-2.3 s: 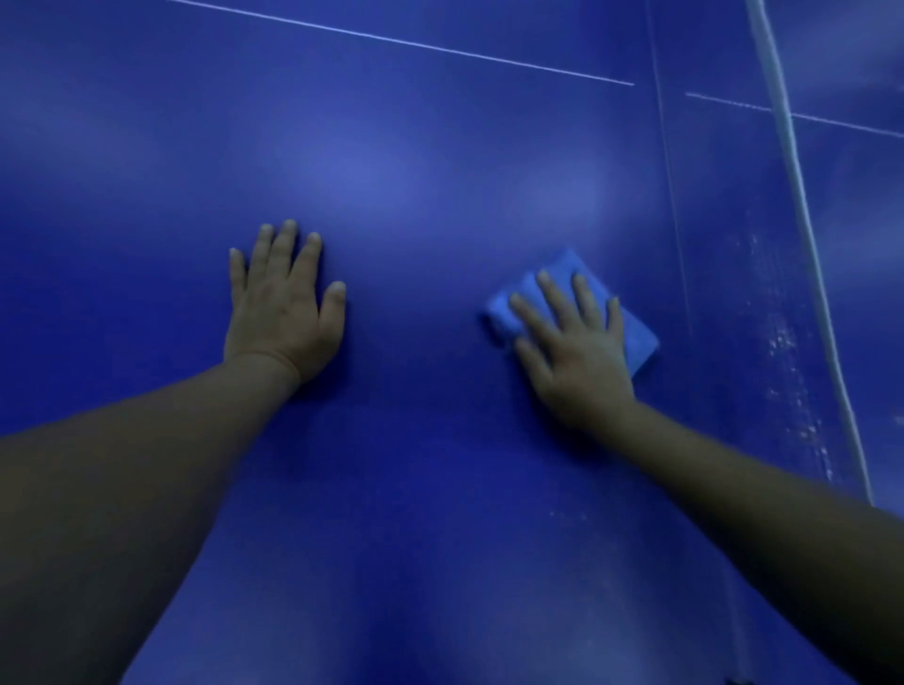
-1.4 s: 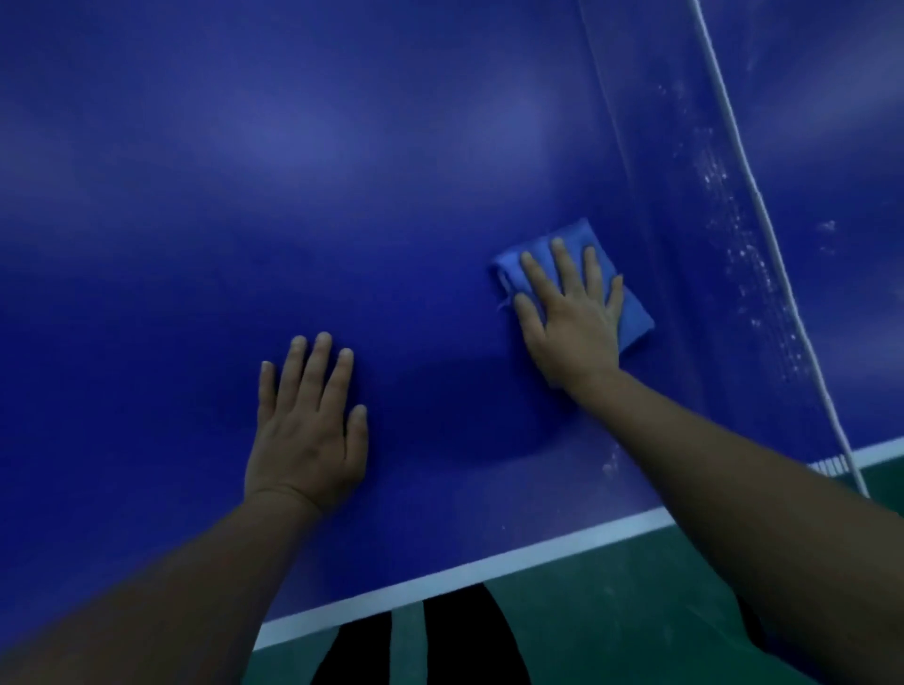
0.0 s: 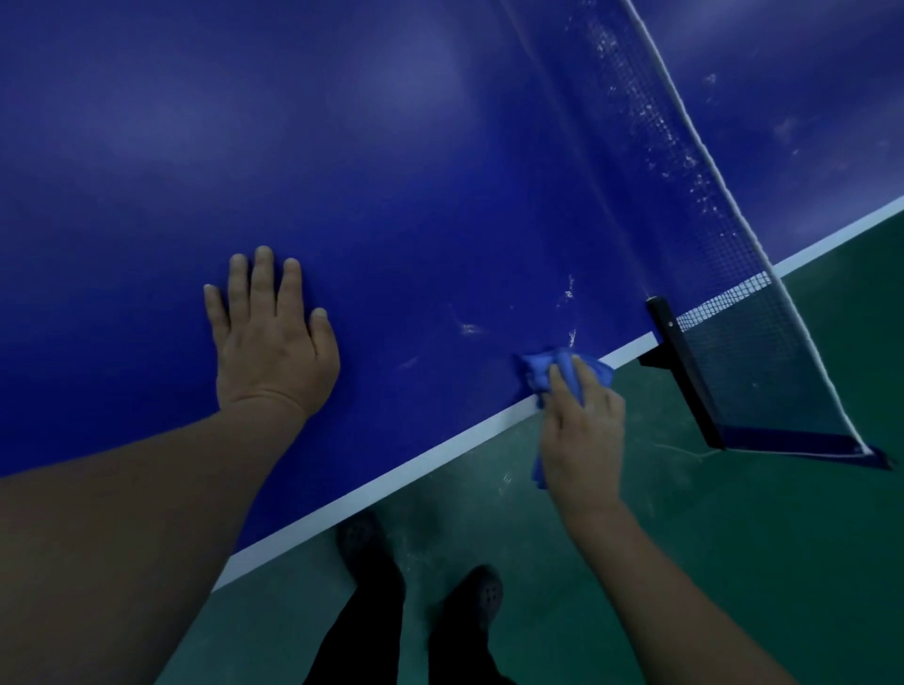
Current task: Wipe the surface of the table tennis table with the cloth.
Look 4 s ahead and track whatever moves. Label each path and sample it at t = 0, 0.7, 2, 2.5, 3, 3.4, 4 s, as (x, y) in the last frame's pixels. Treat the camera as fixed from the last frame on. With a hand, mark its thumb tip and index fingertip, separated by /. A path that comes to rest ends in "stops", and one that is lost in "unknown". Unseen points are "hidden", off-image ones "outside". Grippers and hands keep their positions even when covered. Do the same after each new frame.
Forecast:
blue cleaning cloth: (561, 388) (440, 372) (441, 329) (452, 339) (562, 309) (610, 342) (631, 389)
left hand: (311, 308)/(277, 259) (311, 309)/(279, 259) (253, 455)/(233, 395) (327, 404)/(308, 354) (383, 374)/(361, 329) stops
right hand: (552, 401)/(554, 371) (419, 393)/(406, 358) (405, 335)/(406, 299) (420, 343)/(421, 310) (530, 307)/(547, 275) (595, 351)/(601, 329) (618, 394)/(627, 370)

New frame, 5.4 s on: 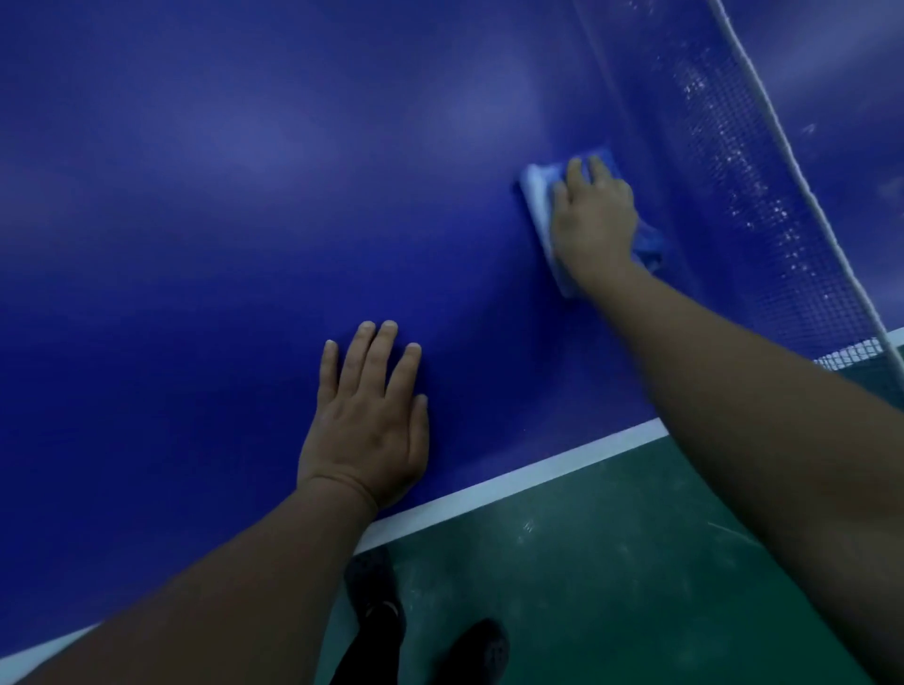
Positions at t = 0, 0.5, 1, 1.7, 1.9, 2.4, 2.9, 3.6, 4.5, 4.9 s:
blue cleaning cloth: (585, 220) (604, 316) (645, 352) (641, 280) (589, 180) (531, 68) outside outside (626, 220) (665, 339)
left hand: (419, 393)/(405, 348) (416, 391)/(398, 340) (416, 393)/(400, 343) (429, 313)/(414, 283) (432, 155)/(405, 131) (414, 106)/(384, 84) (416, 119)/(387, 92) (415, 120)/(387, 89) (476, 196)/(460, 163) (547, 361)/(544, 327)
right hand: (561, 173)/(579, 158) (561, 305)/(567, 268) (607, 338)/(618, 305) (598, 278)/(601, 247) (546, 179)/(545, 151) (494, 79)/(489, 51) outside outside (594, 187)/(623, 172) (633, 309)/(657, 301)

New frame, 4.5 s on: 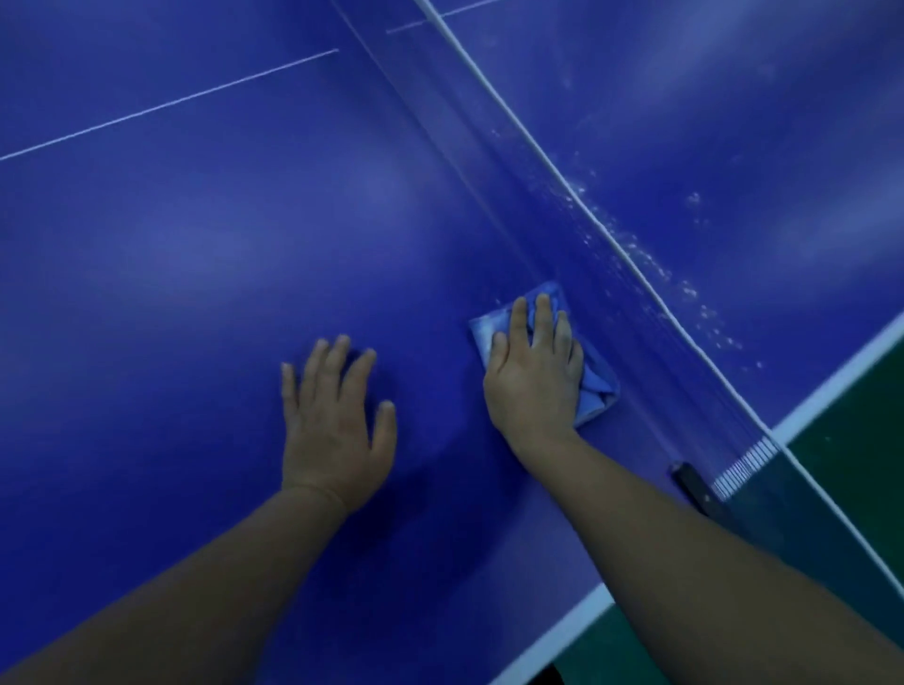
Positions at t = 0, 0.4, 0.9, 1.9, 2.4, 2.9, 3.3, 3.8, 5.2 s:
blue cleaning cloth: (544, 356) (615, 468) (654, 529) outside outside outside (716, 191) (686, 287) (646, 310)
left hand: (384, 402)/(364, 358) (502, 542)/(493, 490) (505, 542)/(491, 487) outside outside outside (818, 456)/(755, 450) (823, 504)/(761, 511) (824, 522)/(754, 539)
right hand: (503, 336)/(529, 305) (575, 449)/(598, 422) (644, 522)/(648, 496) outside outside outside (712, 182)/(688, 169) (686, 307)/(639, 291) (640, 337)/(596, 322)

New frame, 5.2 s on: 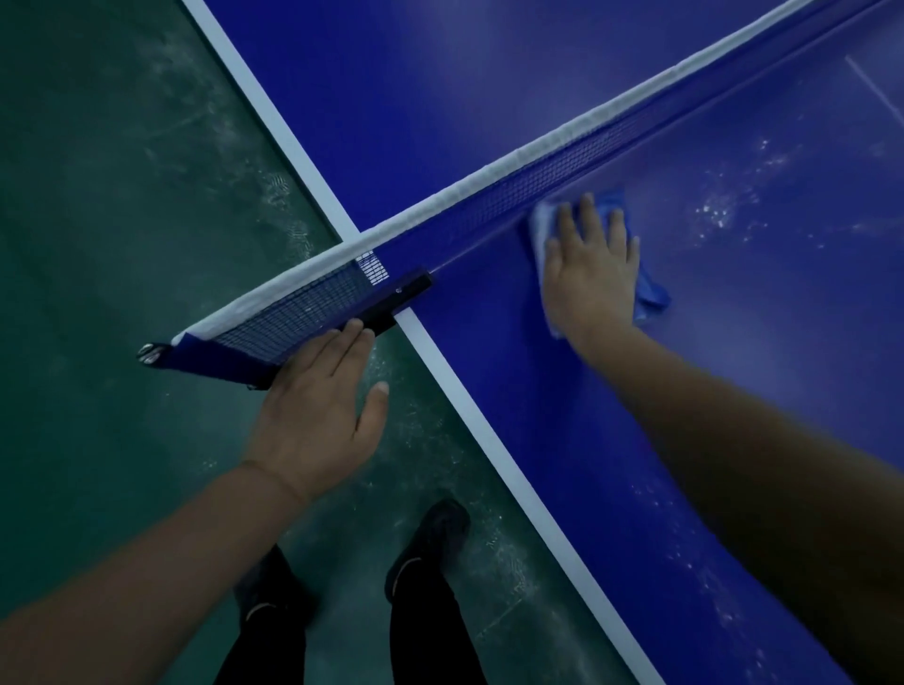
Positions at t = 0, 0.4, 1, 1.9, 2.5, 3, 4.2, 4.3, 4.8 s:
blue cleaning cloth: (593, 263) (541, 311) (470, 344) (574, 391) (671, 465) (659, 520) (832, 594) (845, 602) (812, 387)
left hand: (376, 383)/(359, 340) (377, 376)/(359, 341) (375, 371)/(359, 342) (436, 336)/(434, 301) (549, 376)/(563, 330) (548, 373)/(566, 329) (549, 373)/(569, 330) (548, 373)/(570, 330) (539, 368)/(550, 323)
right hand: (562, 238)/(571, 207) (489, 292)/(501, 258) (418, 367)/(415, 331) (531, 399)/(529, 352) (620, 482)/(610, 439) (590, 525)/(600, 476) (796, 535)/(818, 520) (825, 540)/(860, 530) (779, 358)/(790, 334)

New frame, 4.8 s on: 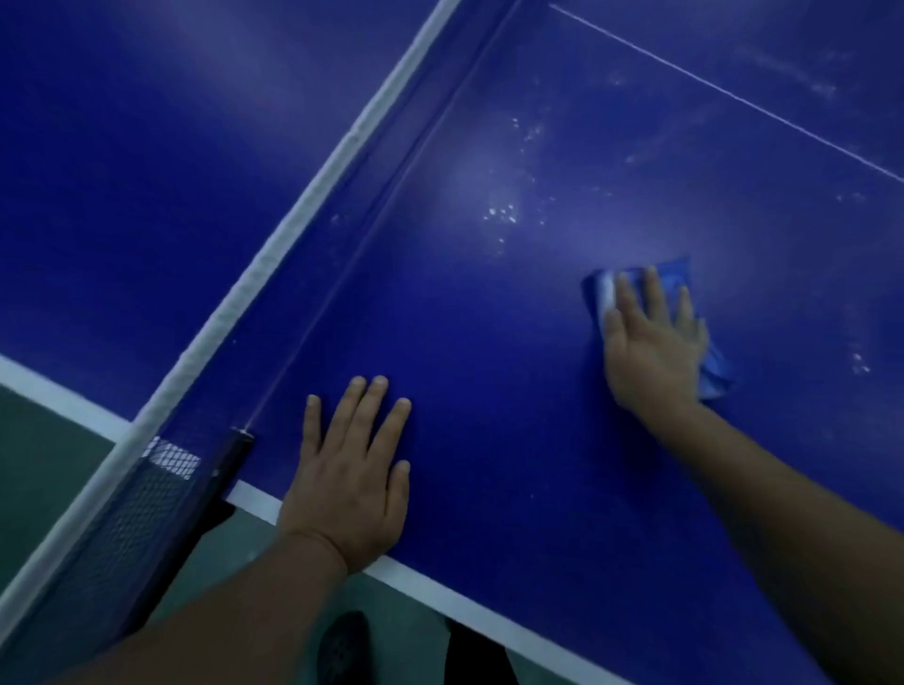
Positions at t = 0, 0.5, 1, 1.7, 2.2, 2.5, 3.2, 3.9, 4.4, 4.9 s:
blue cleaning cloth: (657, 331) (484, 220) (526, 217) (733, 187) (679, 162) (481, 133) (613, 80) (557, 27) (588, 54) (599, 86)
left hand: (401, 460)/(395, 402) (397, 457)/(394, 400) (398, 456)/(391, 401) (482, 261)/(451, 210) (480, 260)/(455, 231) (474, 265)/(452, 219) (471, 272)/(450, 232) (465, 216)/(449, 188) (466, 221)/(446, 192) (469, 213)/(442, 193)
right hand: (617, 320)/(620, 287) (451, 237)/(437, 196) (493, 238)/(477, 199) (702, 168)/(710, 138) (640, 165)/(634, 136) (447, 154)/(431, 133) (573, 87)/(571, 49) (513, 25)/(507, 14) (556, 56)/(557, 31) (567, 91)/(566, 60)

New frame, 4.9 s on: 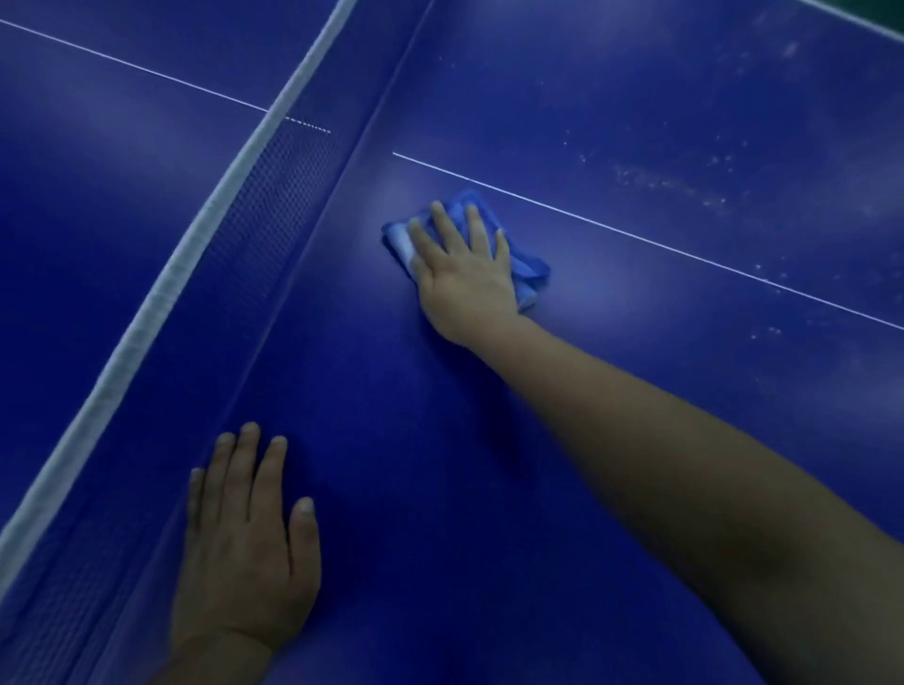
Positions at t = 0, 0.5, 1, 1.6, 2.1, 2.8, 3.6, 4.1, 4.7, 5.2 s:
blue cleaning cloth: (465, 254) (543, 327) (461, 438) (505, 421) (626, 299) (650, 414) (595, 679) outside outside outside
left hand: (303, 495)/(275, 445) (299, 494)/(270, 442) (297, 495)/(269, 436) (294, 495)/(274, 436) (297, 496)/(279, 440) (301, 501)/(278, 439) outside outside outside outside
right hand: (427, 267)/(421, 226) (504, 351)/(490, 315) (447, 491)/(406, 462) (493, 475)/(454, 447) (592, 316)/(586, 270) (610, 412)/(608, 363) outside/(517, 641) outside outside outside

